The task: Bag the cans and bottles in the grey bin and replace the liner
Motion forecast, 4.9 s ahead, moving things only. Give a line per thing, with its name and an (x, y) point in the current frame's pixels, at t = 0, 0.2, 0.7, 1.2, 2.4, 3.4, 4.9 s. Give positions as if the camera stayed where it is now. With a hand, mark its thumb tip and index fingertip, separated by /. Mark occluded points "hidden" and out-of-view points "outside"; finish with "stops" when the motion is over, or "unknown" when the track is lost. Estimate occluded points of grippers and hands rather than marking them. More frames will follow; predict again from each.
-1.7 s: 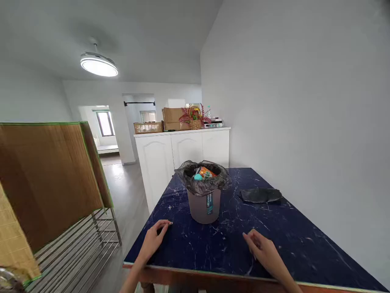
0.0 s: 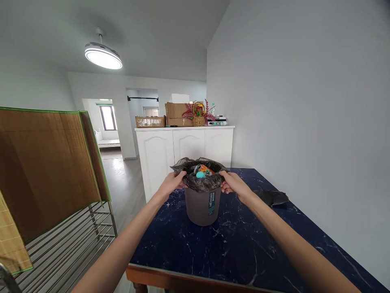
black bag of cans and bottles: (202, 175) (200, 179) (198, 175) (199, 166) (194, 121) (255, 185) (274, 226)
left hand: (189, 171)/(188, 177) (190, 177)/(188, 186) (180, 163)/(171, 163) (178, 143)/(175, 139) (135, 73)/(125, 66) (184, 119)/(173, 121) (208, 189)/(203, 185)
right hand: (216, 171)/(219, 180) (215, 172)/(218, 180) (218, 161)/(227, 167) (221, 143)/(226, 146) (246, 76)/(249, 84) (323, 100)/(339, 105) unknown

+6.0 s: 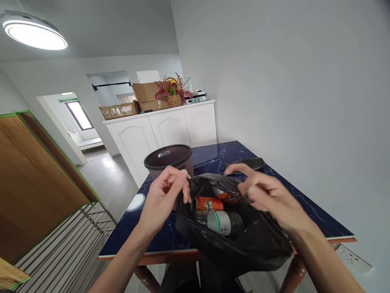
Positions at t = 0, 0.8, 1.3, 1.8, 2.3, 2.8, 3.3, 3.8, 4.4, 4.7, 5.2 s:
black bag of cans and bottles: (230, 226) (225, 237) (230, 231) (232, 235) (228, 233) (214, 239) (214, 243) (209, 242) (211, 244) (206, 239) (206, 243)
left hand: (183, 172)/(181, 184) (203, 199)/(210, 196) (173, 179)/(165, 184) (174, 180)/(163, 181) (174, 178)/(170, 191) (192, 190)/(193, 207) (196, 206)/(197, 198) (190, 193)/(186, 204) (200, 211)/(201, 197) (197, 214)/(185, 206) (187, 199)/(187, 203)
right hand: (257, 181)/(256, 192) (203, 181)/(208, 190) (285, 168)/(272, 174) (253, 264)/(250, 198) (260, 186)/(251, 187) (205, 179)/(213, 197) (188, 209)/(201, 217) (199, 184)/(201, 195) (196, 188)/(193, 207) (200, 186)/(201, 203) (206, 203)/(195, 202)

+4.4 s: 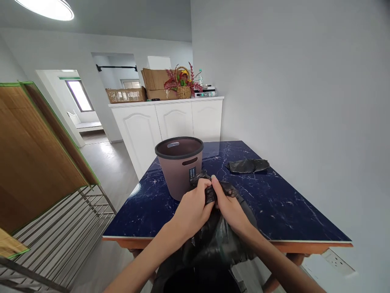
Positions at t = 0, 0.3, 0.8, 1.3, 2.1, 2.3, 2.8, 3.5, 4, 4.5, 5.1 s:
grey plastic bin: (180, 168) (180, 168) (180, 168) (180, 168) (180, 168) (180, 168) (180, 168) (180, 168) (175, 165) (178, 161) (188, 153)
black bag of cans and bottles: (221, 233) (217, 227) (218, 231) (217, 230) (217, 233) (213, 233) (265, 203) (264, 185) (259, 176) stops
left hand: (211, 201)/(214, 188) (211, 203)/(199, 195) (204, 188)/(200, 192) (211, 177)/(216, 181) (185, 190)/(185, 191) (185, 189)/(185, 190) (167, 202)/(170, 208) (163, 203)/(164, 209) (161, 200)/(163, 209) (163, 201)/(165, 210) (170, 177)/(170, 183)
right hand: (210, 179)/(203, 197) (216, 177)/(213, 194) (219, 194)/(208, 192) (223, 192)/(203, 185) (235, 224)/(226, 211) (217, 212)/(210, 205) (275, 179)/(268, 173) (271, 170)/(274, 161) (178, 161)/(179, 160) (180, 153)/(181, 152) (191, 143)/(192, 144)

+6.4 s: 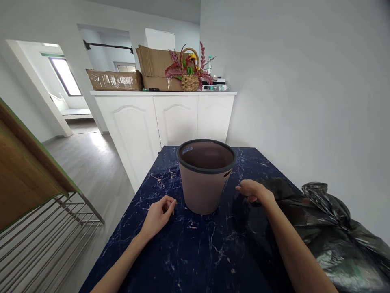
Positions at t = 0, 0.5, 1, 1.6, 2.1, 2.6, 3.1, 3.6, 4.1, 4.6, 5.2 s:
empty black bin liner: (271, 190) (238, 220) (193, 244) (164, 240) (151, 212) (139, 215) (136, 224) (134, 234) (127, 234) hidden hidden
left hand: (177, 200)/(176, 206) (180, 204)/(180, 209) (189, 214)/(189, 193) (160, 219)/(157, 197) (132, 210)/(127, 199) (110, 215)/(112, 198) (79, 220)/(79, 202) (54, 223)/(49, 212) unknown
right hand: (236, 195)/(239, 191) (232, 215)/(221, 214) (229, 222)/(202, 205) (219, 218)/(198, 200) (216, 232)/(194, 214) (215, 227)/(194, 207) (239, 209)/(217, 177) (269, 187)/(246, 158) (248, 235)/(239, 206) (117, 224)/(107, 226) (287, 98)/(212, 141)

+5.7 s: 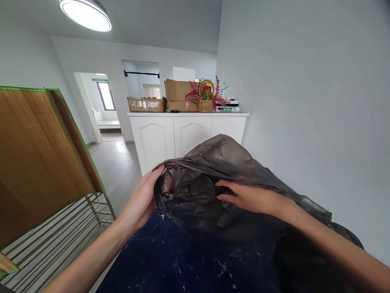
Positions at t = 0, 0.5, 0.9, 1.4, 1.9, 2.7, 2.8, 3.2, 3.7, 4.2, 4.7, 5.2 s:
grey plastic bin: (214, 204) (214, 204) (214, 204) (214, 204) (214, 204) (214, 204) (220, 208) (221, 209) (221, 208) (273, 190) (301, 192) (301, 192)
empty black bin liner: (214, 187) (214, 194) (210, 196) (215, 196) (218, 197) (222, 199) (221, 201) (222, 201) (223, 198) (276, 182) (305, 183) (305, 183)

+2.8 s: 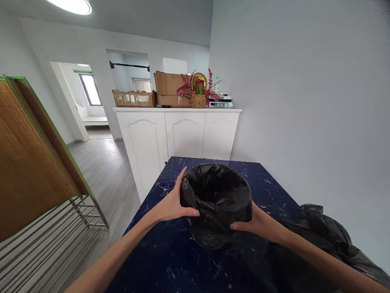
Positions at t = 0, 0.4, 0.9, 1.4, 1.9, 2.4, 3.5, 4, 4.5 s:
grey plastic bin: (215, 210) (215, 211) (215, 208) (266, 186) (292, 187) stops
black bag of cans and bottles: (323, 248) (323, 248) (323, 248) (323, 248) (323, 248) (323, 248) (323, 248) (297, 251) (278, 254)
empty black bin liner: (216, 202) (217, 201) (217, 198) (269, 178) (297, 179) stops
left hand: (201, 214)/(187, 166) (181, 239)/(180, 205) (160, 236)/(163, 221) (159, 241)/(163, 227) (162, 241)/(166, 228) (169, 261)/(172, 234) (166, 259)/(168, 237) stops
right hand: (231, 223)/(234, 184) (254, 223)/(251, 185) (224, 211)/(222, 207) (270, 181)/(274, 174) (281, 198)/(275, 183) (230, 284)/(225, 253) (254, 280)/(243, 260) unknown

